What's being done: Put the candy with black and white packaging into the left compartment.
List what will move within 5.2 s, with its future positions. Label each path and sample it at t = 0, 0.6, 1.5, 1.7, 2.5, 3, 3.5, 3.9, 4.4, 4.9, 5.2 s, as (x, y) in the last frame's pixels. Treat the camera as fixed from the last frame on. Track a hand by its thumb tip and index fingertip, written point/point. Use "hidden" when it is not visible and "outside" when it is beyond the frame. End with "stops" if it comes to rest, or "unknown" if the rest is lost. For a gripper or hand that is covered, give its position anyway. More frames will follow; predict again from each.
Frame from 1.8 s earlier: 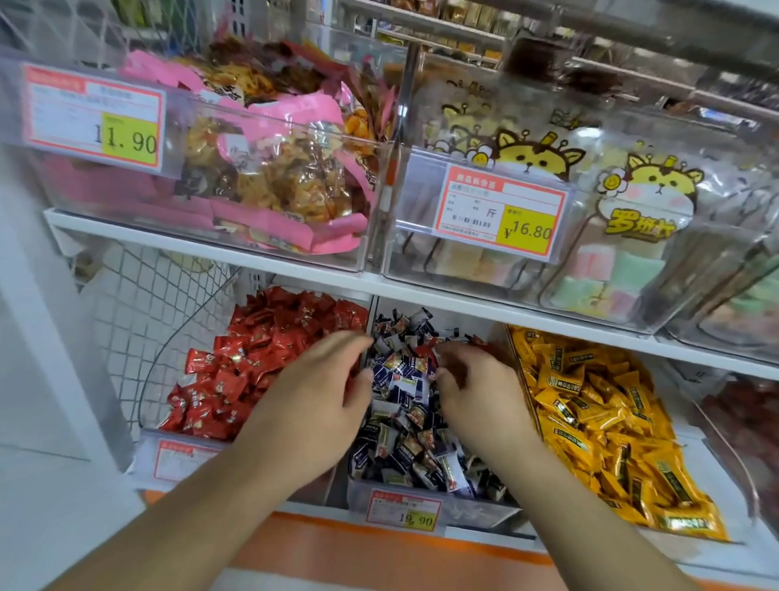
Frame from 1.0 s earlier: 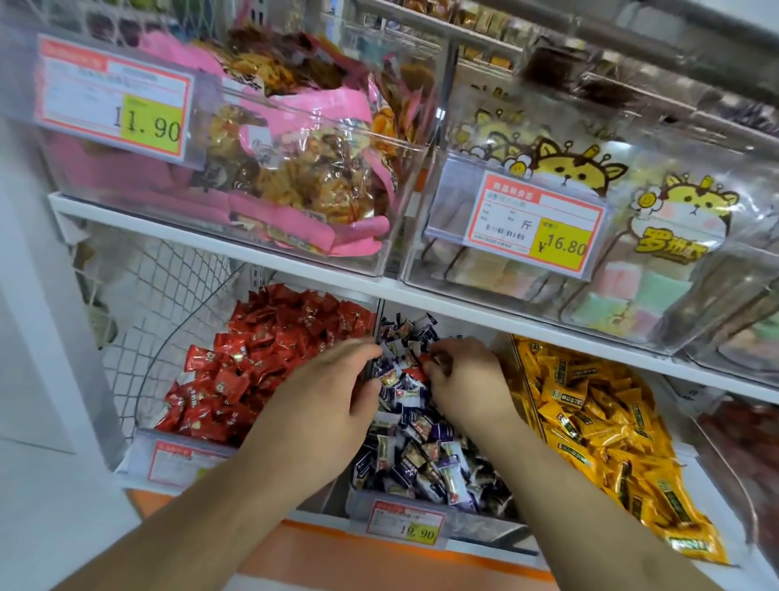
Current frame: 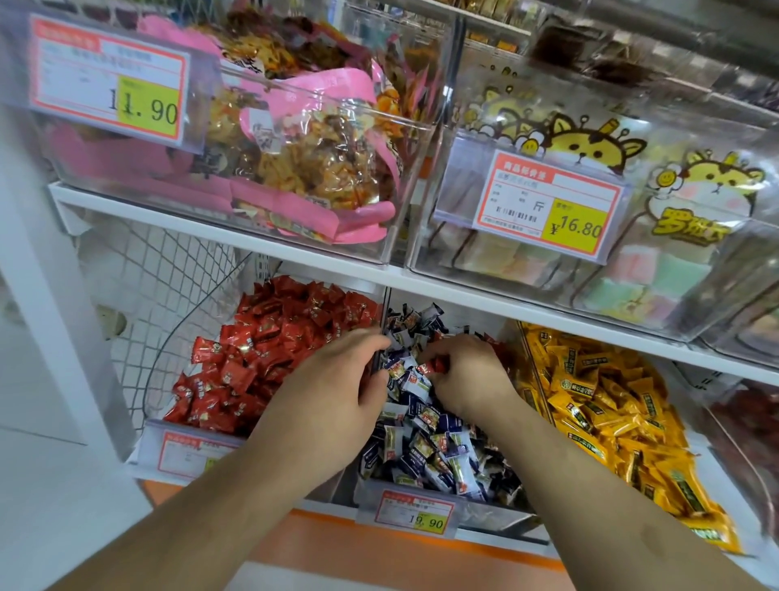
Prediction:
red wrapped candy: hidden hidden (459, 352) (459, 352) (494, 383) (411, 352) hidden hidden hidden hidden hidden
left hand: (389, 363)/(395, 324) (421, 372)/(419, 336) (340, 348)/(355, 324) (433, 388)/(448, 361) (511, 388)/(516, 384) (428, 361)/(436, 350) (409, 377)/(400, 319) (406, 379)/(397, 319) (490, 376)/(483, 331) (470, 358)/(467, 348) (462, 355)/(465, 353)
right hand: (434, 372)/(421, 358) (421, 375)/(426, 366) (481, 375)/(468, 338) (566, 397)/(558, 360) (572, 420)/(555, 370) (516, 433)/(509, 382) (498, 421)/(492, 374) (496, 418)/(490, 379) (554, 410)/(548, 378) (567, 412)/(551, 384) (571, 419)/(553, 389)

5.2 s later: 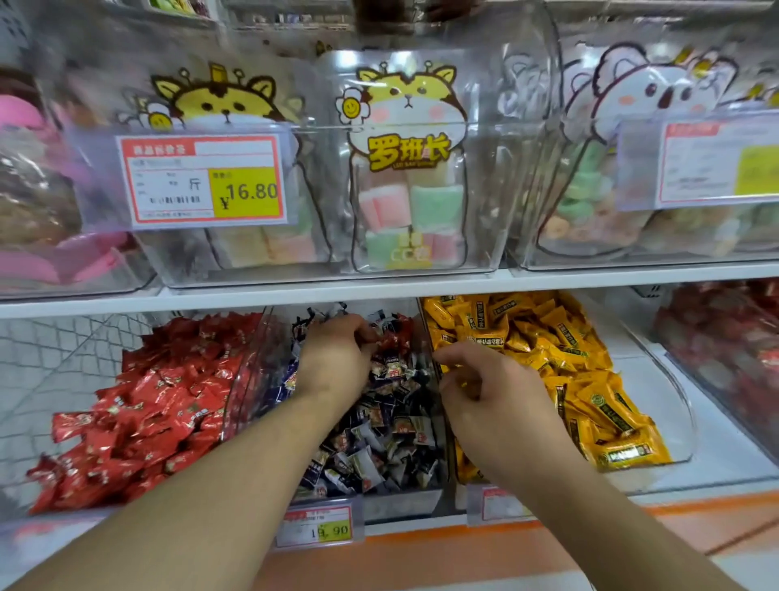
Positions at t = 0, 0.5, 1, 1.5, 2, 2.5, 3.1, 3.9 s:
red wrapped candy: (369, 338) (377, 369) (324, 392) hidden hidden hidden hidden hidden
red wrapped candy: (399, 331) (399, 331) (399, 331) (399, 331) (399, 331) (404, 334) (394, 336) (369, 371)
left hand: (369, 343)/(371, 340) (360, 373)/(361, 373) (192, 373)/(190, 362) (124, 392)/(140, 374) (358, 386)/(364, 364) (411, 355)/(410, 343) (401, 353)/(403, 317) (392, 373)/(396, 362)
right hand: (455, 380)/(433, 353) (391, 381)/(376, 337) (315, 400)/(326, 407) (223, 394)/(221, 353) (444, 388)/(432, 361) (444, 388)/(440, 368) (444, 388)/(438, 374) (409, 387)/(404, 340)

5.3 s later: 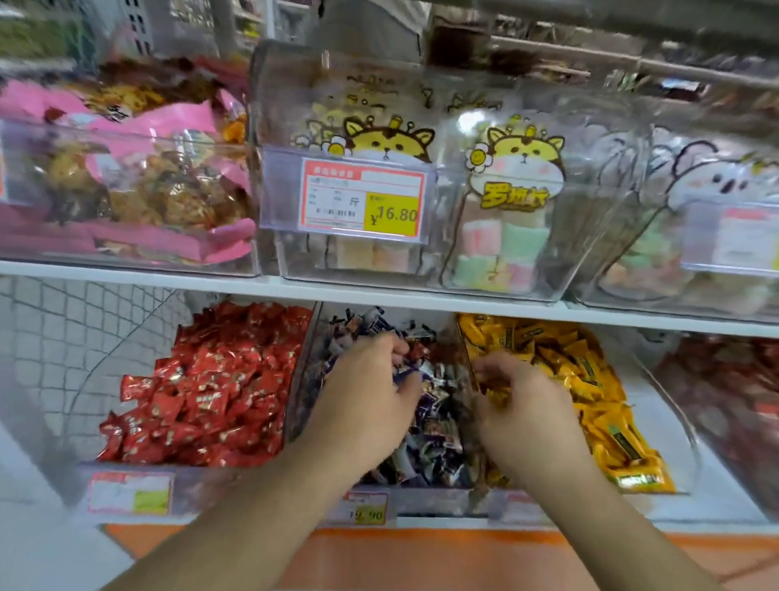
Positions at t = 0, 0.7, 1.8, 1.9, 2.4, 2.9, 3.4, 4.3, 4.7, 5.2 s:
red wrapped candy: hidden hidden (394, 349) (394, 349) (393, 349) (377, 344) (272, 351) hidden hidden hidden
left hand: (419, 364)/(410, 339) (431, 355)/(427, 343) (289, 364)/(286, 328) (321, 380)/(319, 334) (315, 384)/(314, 337) (317, 385)/(314, 340) (282, 354)/(285, 346) (433, 422)/(434, 389) (408, 371)/(396, 350) (406, 454)/(421, 394)
right hand: (481, 396)/(471, 363) (477, 392)/(474, 362) (436, 391)/(434, 363) (429, 375)/(426, 349) (404, 349)/(406, 342) (393, 341)/(394, 340) (376, 364)/(356, 362) (487, 385)/(470, 384) (491, 393)/(466, 389) (490, 392)/(465, 393)

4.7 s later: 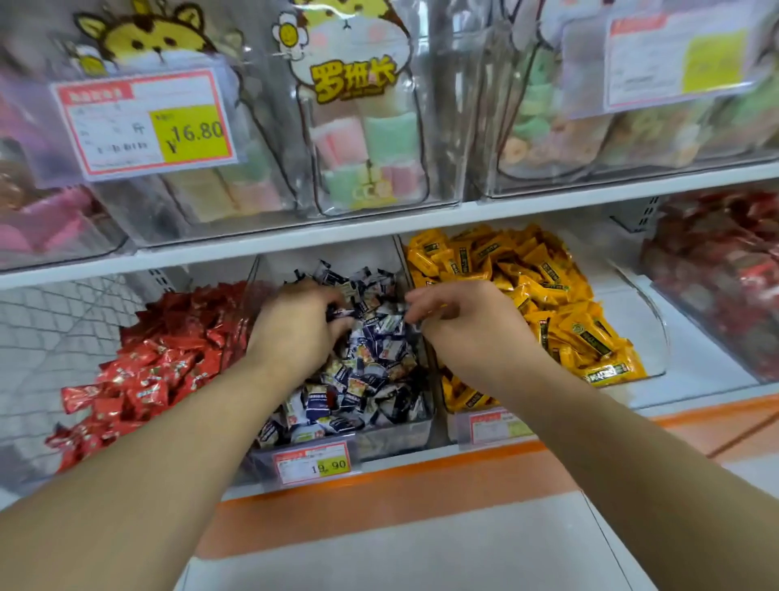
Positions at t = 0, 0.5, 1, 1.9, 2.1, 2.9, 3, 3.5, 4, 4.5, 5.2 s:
red wrapped candy: hidden hidden hidden hidden (305, 399) (304, 377) (304, 374) (303, 360) hidden hidden hidden
left hand: (358, 318)/(343, 300) (363, 400)/(372, 338) (361, 317)/(346, 294) (252, 377)/(266, 343) (254, 378)/(267, 350) (265, 383)/(271, 367) (265, 382)/(270, 369) (263, 384)/(271, 340) (157, 361)/(157, 332) (225, 383)/(227, 323) (228, 385)/(235, 339)
right hand: (432, 320)/(403, 322) (430, 319)/(401, 326) (433, 317)/(402, 317) (299, 378)/(306, 354) (332, 339)/(328, 332) (328, 392)/(327, 381) (329, 392)/(335, 387) (306, 366)/(312, 364) (315, 341)/(297, 340) (272, 404)/(266, 349) (278, 373)/(271, 330)

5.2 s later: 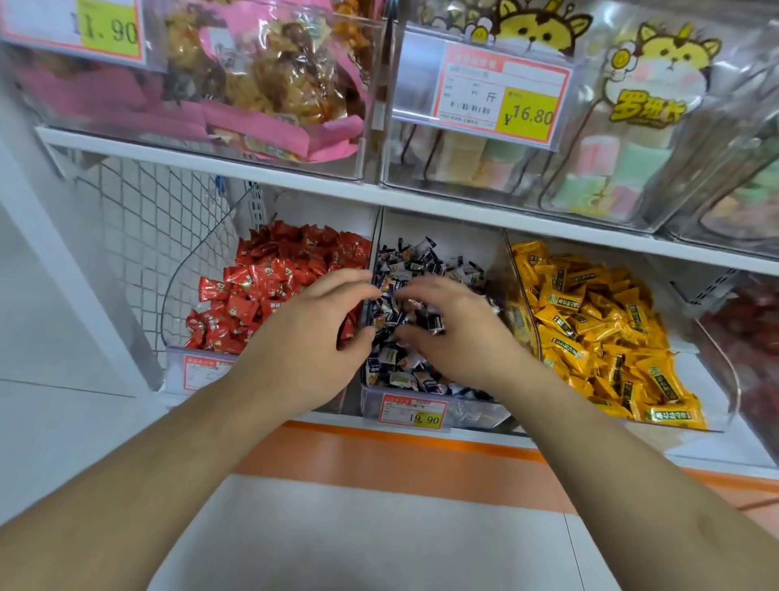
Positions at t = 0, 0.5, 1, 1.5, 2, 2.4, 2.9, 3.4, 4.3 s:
right hand: (398, 328)/(396, 289) (409, 335)/(407, 317) (368, 369)/(371, 325) (411, 340)/(411, 318) (422, 340)/(385, 343) (431, 332)/(385, 326) (420, 331)/(393, 308) (405, 342)/(391, 306) (443, 357)/(378, 320)

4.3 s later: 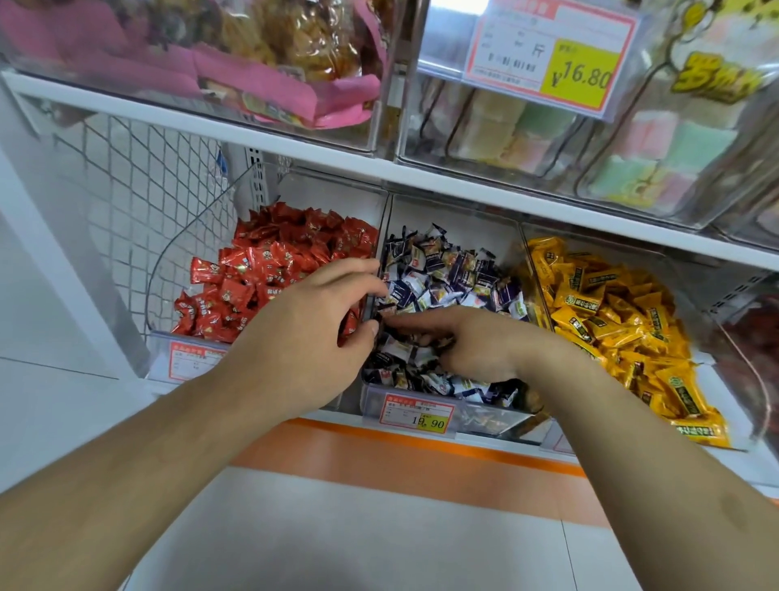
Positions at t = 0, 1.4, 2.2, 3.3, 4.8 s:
left hand: (375, 322)/(393, 288) (374, 324)/(394, 284) (351, 317)/(376, 277) (513, 354)/(514, 308) (480, 320)/(476, 300)
right hand: (450, 355)/(382, 312) (455, 300)/(427, 306) (423, 327)/(415, 262) (534, 324)/(530, 274) (532, 324)/(529, 275)

